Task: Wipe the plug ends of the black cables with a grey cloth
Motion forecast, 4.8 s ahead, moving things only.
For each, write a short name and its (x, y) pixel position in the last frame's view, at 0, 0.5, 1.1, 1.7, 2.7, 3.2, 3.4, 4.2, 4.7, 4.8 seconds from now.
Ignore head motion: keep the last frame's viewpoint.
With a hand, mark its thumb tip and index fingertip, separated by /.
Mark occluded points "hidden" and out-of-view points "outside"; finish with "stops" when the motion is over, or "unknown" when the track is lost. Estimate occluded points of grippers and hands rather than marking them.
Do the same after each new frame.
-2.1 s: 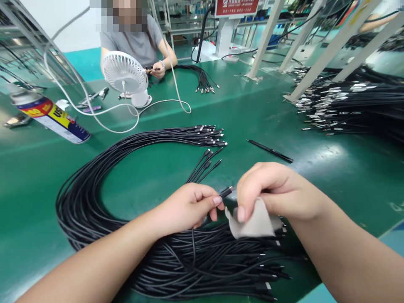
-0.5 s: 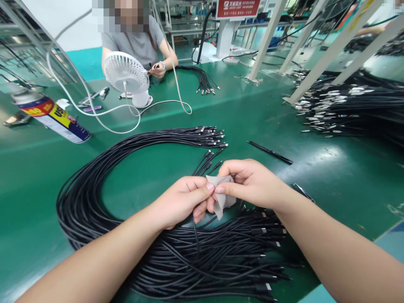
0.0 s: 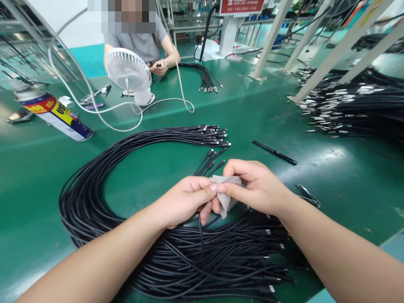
grey cloth: (226, 194) (227, 191) (229, 190) (227, 181) (231, 187) (242, 164) (246, 165) (259, 154) (255, 154) (253, 156)
single black cable: (201, 229) (201, 228) (199, 227) (201, 222) (208, 220) (210, 219) (209, 220) (188, 196) hidden hidden
small bunch of black cables: (204, 167) (204, 167) (204, 167) (204, 167) (204, 167) (204, 167) (204, 167) (204, 167) (204, 176) (210, 182)
left hand: (229, 185)/(219, 210) (226, 182)/(223, 197) (227, 182)/(218, 195) (229, 186)/(220, 199) (230, 193)/(219, 201) (232, 195)/(210, 196) (231, 198)/(210, 195) (253, 280)/(250, 213) (201, 189)/(188, 186) (200, 190)/(191, 189)
right hand: (216, 186)/(229, 190) (220, 183)/(228, 184) (225, 172)/(231, 181) (231, 165)/(227, 176) (220, 172)/(223, 177) (242, 147)/(242, 158) (245, 144)/(244, 153) (261, 129)/(258, 138) (259, 129)/(253, 137) (256, 130)/(249, 139)

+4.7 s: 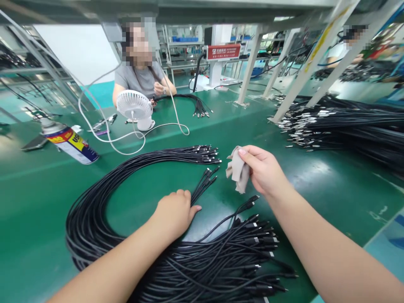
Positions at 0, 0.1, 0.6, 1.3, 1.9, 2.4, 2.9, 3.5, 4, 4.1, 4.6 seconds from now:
grey cloth: (238, 169) (237, 171) (235, 172) (240, 167) (217, 185) (213, 191) (218, 188) (218, 183) (222, 180) (222, 181) (218, 189)
small bunch of black cables: (198, 190) (203, 196) (201, 193) (202, 179) (199, 185) (194, 177) (198, 181) (203, 180) (201, 179) (201, 178) (198, 181)
left hand: (198, 203)/(186, 202) (196, 205)/(188, 205) (190, 204)/(190, 204) (205, 186)/(196, 195) (209, 192)/(196, 196) (204, 183)/(193, 192) (205, 185)/(199, 194) (209, 189)/(196, 197) (209, 188)/(197, 197) (209, 190)/(198, 199) (207, 192)/(200, 197)
right hand: (238, 150)/(235, 156) (236, 151)/(233, 158) (234, 151)/(232, 159) (247, 142)/(244, 152) (219, 170)/(215, 171) (217, 173)/(223, 179) (221, 169)/(223, 178) (221, 167)/(219, 176) (227, 162)/(228, 175) (227, 162)/(227, 174) (215, 175)/(207, 182)

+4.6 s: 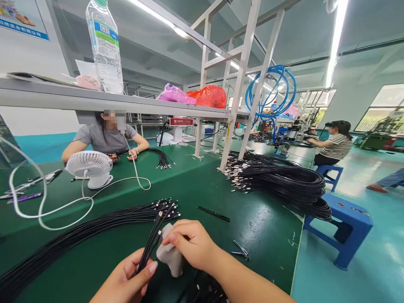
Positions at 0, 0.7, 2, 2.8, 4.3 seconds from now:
grey cloth: (170, 252) (172, 263) (174, 264) (177, 260) (171, 263)
right hand: (167, 236)/(162, 246) (162, 257)/(167, 250) (163, 254)/(172, 253) (164, 250)/(174, 248) (164, 253)/(169, 252)

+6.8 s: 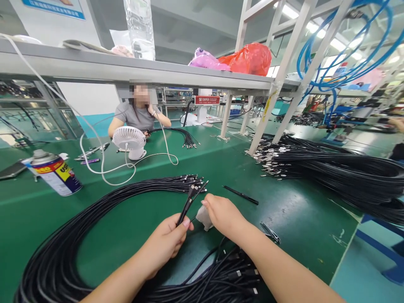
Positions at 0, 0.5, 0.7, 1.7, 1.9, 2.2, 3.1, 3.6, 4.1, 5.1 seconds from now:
grey cloth: (204, 216) (205, 218) (204, 216) (205, 230) (206, 226) (208, 225) (213, 205) (206, 201) (209, 209) (211, 210)
right hand: (204, 201)/(207, 210) (204, 199)/(208, 210) (202, 198)/(205, 209) (195, 221)/(204, 216) (197, 212)/(201, 211) (202, 208)/(209, 207) (214, 188)/(213, 196) (217, 184)/(205, 196) (205, 196)/(205, 202) (208, 200)/(210, 198)

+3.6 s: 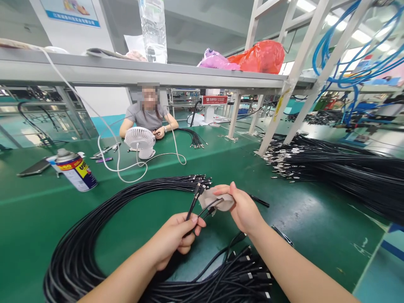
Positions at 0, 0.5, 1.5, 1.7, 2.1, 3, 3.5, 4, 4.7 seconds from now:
grey cloth: (216, 201) (219, 210) (221, 211) (222, 211) (219, 210) (229, 214) (227, 216) (235, 214) (231, 237)
small bunch of black cables: (191, 211) (190, 211) (195, 211) (194, 213) (193, 211) (197, 215) (200, 218) (193, 210) (199, 218)
left hand: (204, 218)/(204, 226) (203, 217)/(204, 227) (205, 220)/(209, 228) (205, 221)/(210, 229) (205, 218)/(206, 227) (207, 225)/(206, 243) (209, 228)/(206, 248) (204, 218)/(200, 235) (211, 224)/(212, 245)
right hand: (227, 185)/(215, 197) (215, 197)/(215, 203) (218, 200)/(220, 198) (221, 195)/(220, 198) (230, 186)/(215, 196) (222, 193)/(227, 204) (225, 191)/(226, 200) (228, 184)/(226, 194) (209, 207)/(216, 220)

